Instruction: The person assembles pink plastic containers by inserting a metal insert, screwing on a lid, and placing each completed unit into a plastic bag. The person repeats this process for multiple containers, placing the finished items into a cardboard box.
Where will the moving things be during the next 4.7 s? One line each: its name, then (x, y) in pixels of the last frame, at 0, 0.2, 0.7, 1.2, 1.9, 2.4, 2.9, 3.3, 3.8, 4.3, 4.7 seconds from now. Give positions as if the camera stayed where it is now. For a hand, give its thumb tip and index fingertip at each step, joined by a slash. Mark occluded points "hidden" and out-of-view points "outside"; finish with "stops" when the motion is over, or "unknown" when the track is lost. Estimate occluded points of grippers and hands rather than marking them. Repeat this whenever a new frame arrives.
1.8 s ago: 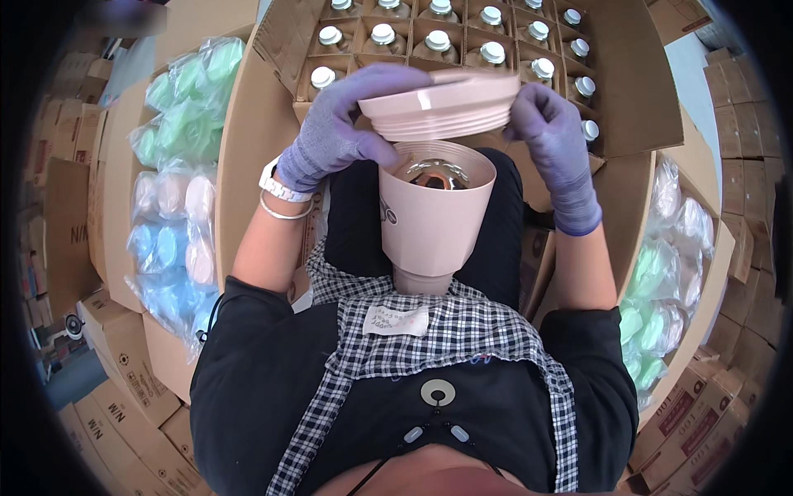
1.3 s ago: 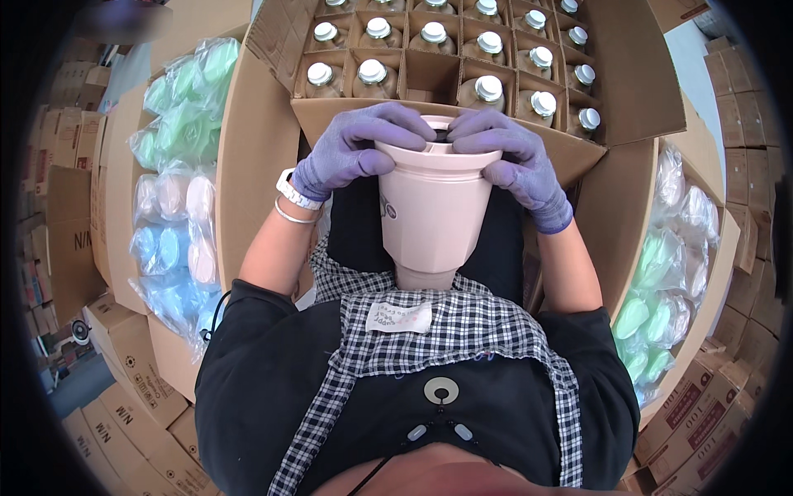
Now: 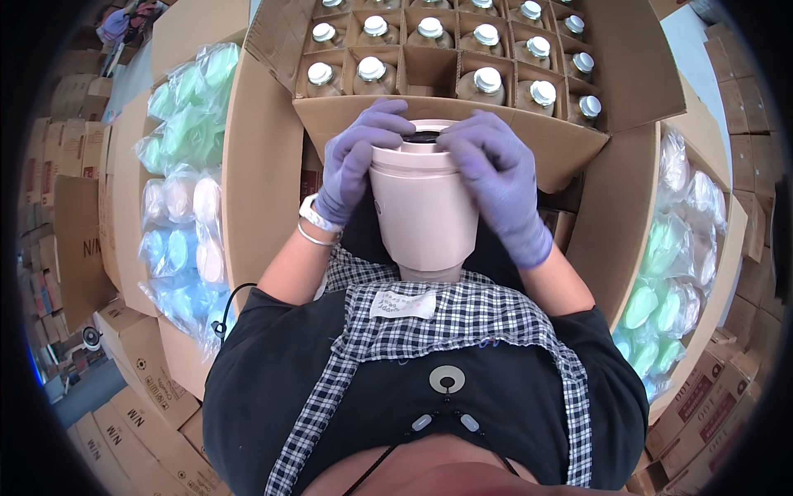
pink thermos body with handle: (425, 213) (424, 212) (423, 217) (417, 211) (429, 217) (411, 286) (407, 283) (400, 279) (403, 273) (405, 279) (408, 283)
pink screw-on base with black center: (424, 146) (420, 143) (424, 148) (417, 150) (436, 155) (468, 312) (458, 322) (446, 309) (449, 301) (453, 309) (461, 301)
left hand: (374, 152)/(406, 139) (364, 137)/(399, 141) (385, 132)/(409, 139) (392, 117)/(400, 130) (405, 144)/(406, 162) (511, 222)/(535, 216) (471, 204)/(481, 206) (482, 200)/(492, 202) (473, 210)/(492, 203) (494, 220)/(505, 226) (475, 197)/(485, 202)
right hand: (449, 158)/(447, 146) (425, 172)/(429, 151) (415, 185)/(421, 153) (429, 200)/(439, 158) (460, 185)/(480, 161) (499, 324)/(468, 323) (486, 311)/(450, 308) (465, 306)/(440, 292) (480, 301)/(443, 301) (479, 306)/(449, 319) (459, 302)/(447, 298)

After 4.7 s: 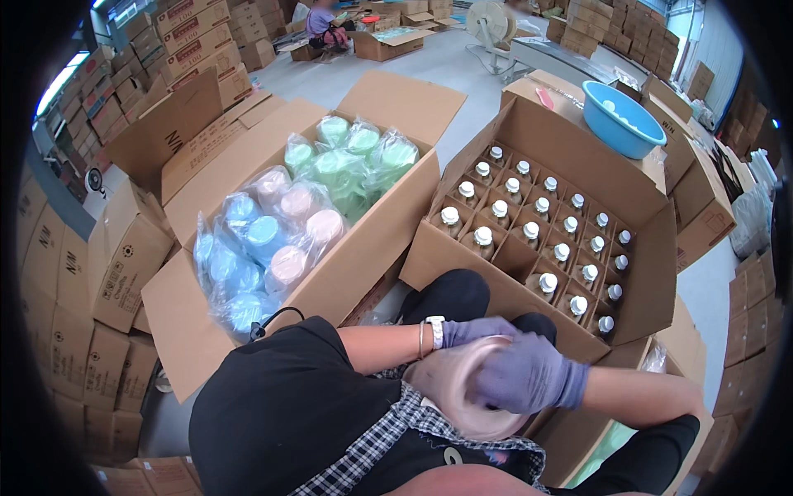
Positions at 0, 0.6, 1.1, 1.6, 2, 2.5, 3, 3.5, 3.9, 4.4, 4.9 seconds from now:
pink thermos body with handle: (437, 379) (455, 378) (489, 374) (543, 301) (537, 279) (523, 307) (488, 340) (490, 350) stops
pink screw-on base with black center: (491, 388) (506, 383) (538, 368) (570, 243) (534, 233) (508, 375) (460, 397) (457, 397) (457, 397) hidden hidden
clear plastic bag: hidden hidden hidden (653, 370) (653, 370) (653, 370) (646, 366) (658, 274) (571, 198) (521, 211) (524, 248)
left hand: (513, 342)/(516, 350) (504, 322)/(491, 340) (492, 392)/(506, 350) (516, 257)/(530, 264) (486, 233)/(501, 248) (486, 351)/(495, 350) (448, 390)/(458, 386) (543, 338)/(562, 233) (526, 211)/(523, 197) (490, 222)/(487, 189) (497, 229)/(510, 233)
right hand: (488, 390)/(484, 382) (522, 391)/(499, 383) (540, 358)/(547, 358) (610, 332)/(605, 317) (534, 346)/(601, 324) (633, 352)/(633, 357) (653, 377)/(657, 379) (741, 199)/(701, 180) (610, 172)/(604, 139) (544, 253)/(558, 249) (547, 274)/(551, 273)

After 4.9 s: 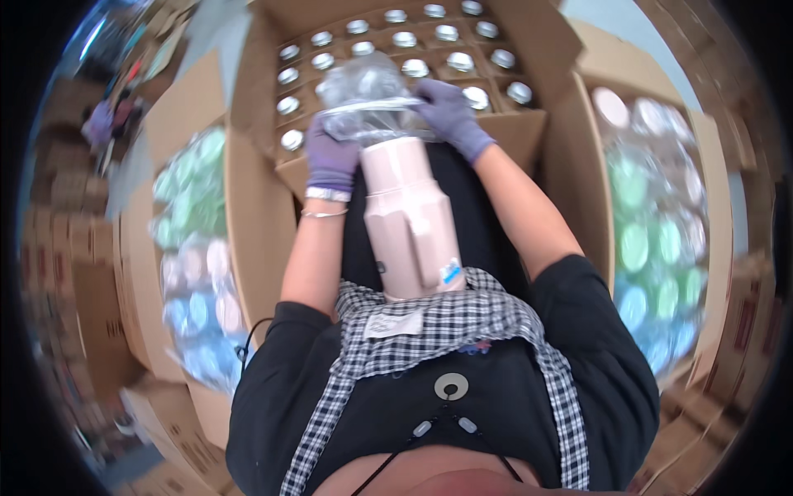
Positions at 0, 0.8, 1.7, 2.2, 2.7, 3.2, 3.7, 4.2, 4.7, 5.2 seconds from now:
pink thermos body with handle: (411, 223) (398, 227) (702, 156) (658, 175) stops
clear plastic bag: (369, 100) (414, 203) (695, 149) (658, 175) stops
pink thermos body with handle: (606, 128) (606, 128) (606, 128) (606, 128) (603, 130) (538, 95) (270, 194) (312, 159) (351, 190) (451, 49)
pink cup cap: (610, 108) (610, 108) (610, 108) (610, 108) (600, 102) (618, 130) (424, 65) (466, 98) stops
pink screw-on base with black center: hidden hidden hidden hidden hidden (408, 73) (221, 211) (248, 169) (273, 188) (298, 109)
left hand: (328, 113)/(342, 104) (414, 310)/(424, 286) (444, 239)/(445, 195) (427, 228)/(427, 191) (404, 225)/(403, 187) (360, 157)/(374, 130) (211, 235)/(224, 210) (246, 204)/(253, 176) (262, 213)/(278, 190) (316, 118)/(295, 110)
right hand: (409, 102)/(415, 97) (475, 311)/(465, 309) (680, 195)/(686, 198) (625, 195)/(628, 198) (584, 115)/(604, 88) (575, 188)/(619, 64) (419, 88)/(440, 33) (397, 133)/(392, 150) (410, 184)/(423, 157) (520, 97)/(553, 66)

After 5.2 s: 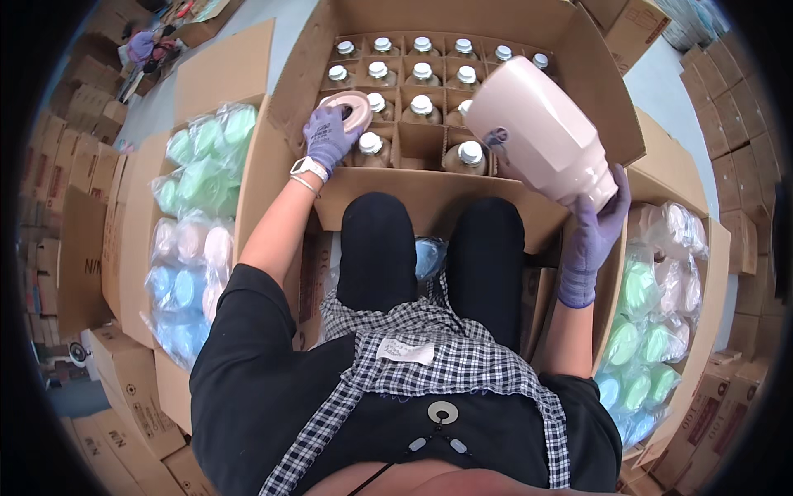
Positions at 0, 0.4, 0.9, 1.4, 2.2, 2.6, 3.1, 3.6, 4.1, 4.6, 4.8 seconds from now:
pink thermos body with handle: (540, 133) (571, 137) (577, 187) (432, 285) (370, 290) (364, 287) (363, 297) (363, 291) (372, 228) (368, 262) (380, 257)
silver thermos liner with white cap: (467, 156) (467, 158) (396, 235) (368, 319) (403, 267) (402, 295) (395, 282) (395, 274) (404, 205) (383, 260) (400, 249)
left hand: (360, 127)/(341, 110) (473, 170)/(469, 144) (421, 229)/(406, 127) (359, 356)/(346, 318) (358, 298)/(362, 239) (371, 302)/(366, 240) (376, 305)/(364, 248) (373, 304)/(362, 236) (403, 262)/(382, 194) (391, 281)/(379, 212) (397, 280)/(388, 210)
right hand: (578, 191)/(616, 166) (621, 198)/(622, 171) (666, 233)/(651, 195) (479, 226)/(466, 223) (399, 348)/(410, 273) (387, 340)/(416, 313) (367, 352)/(382, 275) (359, 341)/(369, 258) (372, 262)/(399, 162) (374, 339)/(368, 274) (388, 321)/(393, 258)

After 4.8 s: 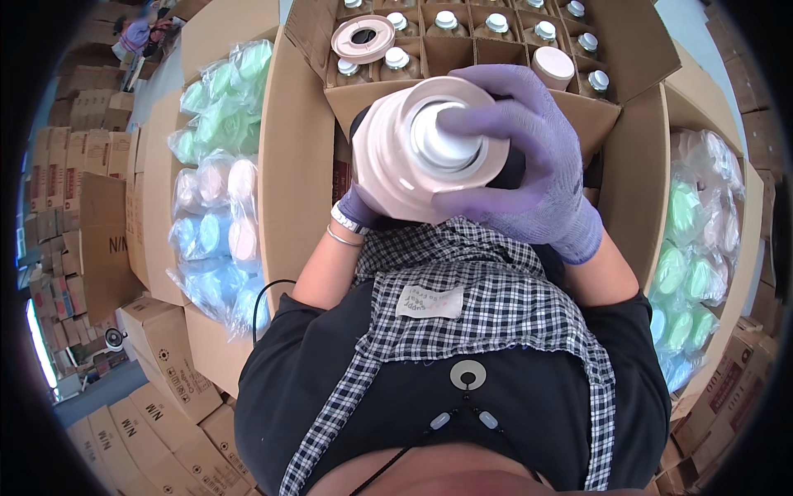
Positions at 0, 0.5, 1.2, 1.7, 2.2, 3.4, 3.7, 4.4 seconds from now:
pink thermos body with handle: (421, 151) (400, 129) (384, 100) (366, 150) (420, 99) (470, 168) stops
pink screw-on base with black center: (363, 38) (363, 38) (363, 38) (363, 38) (363, 38) (386, 8) (429, 21) (471, 23)
silver thermos liner with white cap: (444, 136) (447, 116) (437, 55) (466, 68) (493, 82) (472, 140) stops
left hand: (439, 184)/(424, 108) (454, 164)/(435, 92) (459, 116)/(411, 38) (406, 139)/(388, 91) (328, 129)/(382, 96) (380, 18)/(381, 9) (452, 59)/(433, 13) (475, 76)/outside
right hand: (439, 205)/(444, 115) (401, 130)/(390, 54) (411, 90)/(374, 19) (349, 139)/(341, 100) (470, 113)/(453, 6) (481, 49)/(481, 12) (436, 42)/(436, 5) (453, 3)/(426, 12)

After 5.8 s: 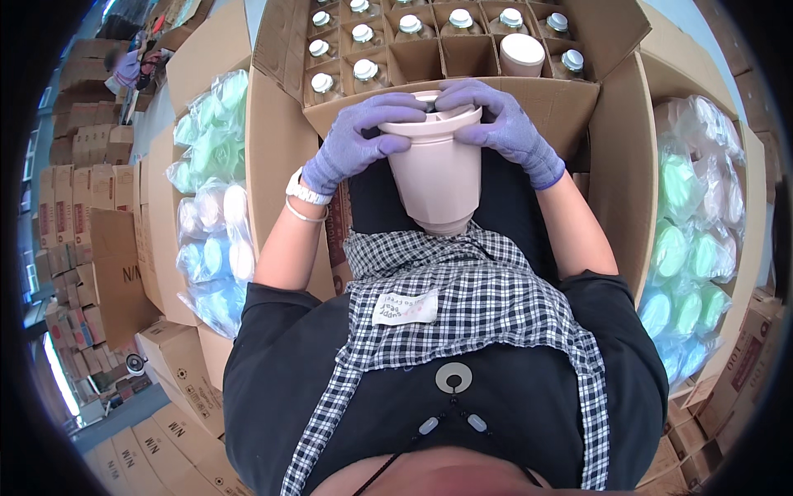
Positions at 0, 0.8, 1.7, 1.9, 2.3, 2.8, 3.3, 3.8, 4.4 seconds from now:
pink thermos body with handle: (436, 176) (438, 192) (448, 200) (441, 186) (449, 207) (440, 188) (448, 210) (440, 193) (443, 192)
pink screw-on base with black center: (430, 117) (410, 127) (418, 135) (415, 119) (417, 132) (410, 109) (410, 115) (406, 117) (430, 114)
left hand: (411, 153)/(419, 122) (398, 142)/(416, 132) (421, 155)/(425, 142) (387, 107)/(414, 109) (397, 137)/(423, 144) (382, 97)/(408, 114) (411, 143)/(423, 149) (391, 113)/(413, 111) (414, 117)/(419, 121)
right hand: (456, 145)/(439, 108) (456, 115)/(439, 119) (474, 111)/(467, 134) (469, 99)/(456, 110) (477, 130)/(446, 129) (462, 96)/(452, 95) (459, 125)/(427, 124) (464, 121)/(453, 118) (471, 94)/(465, 107)

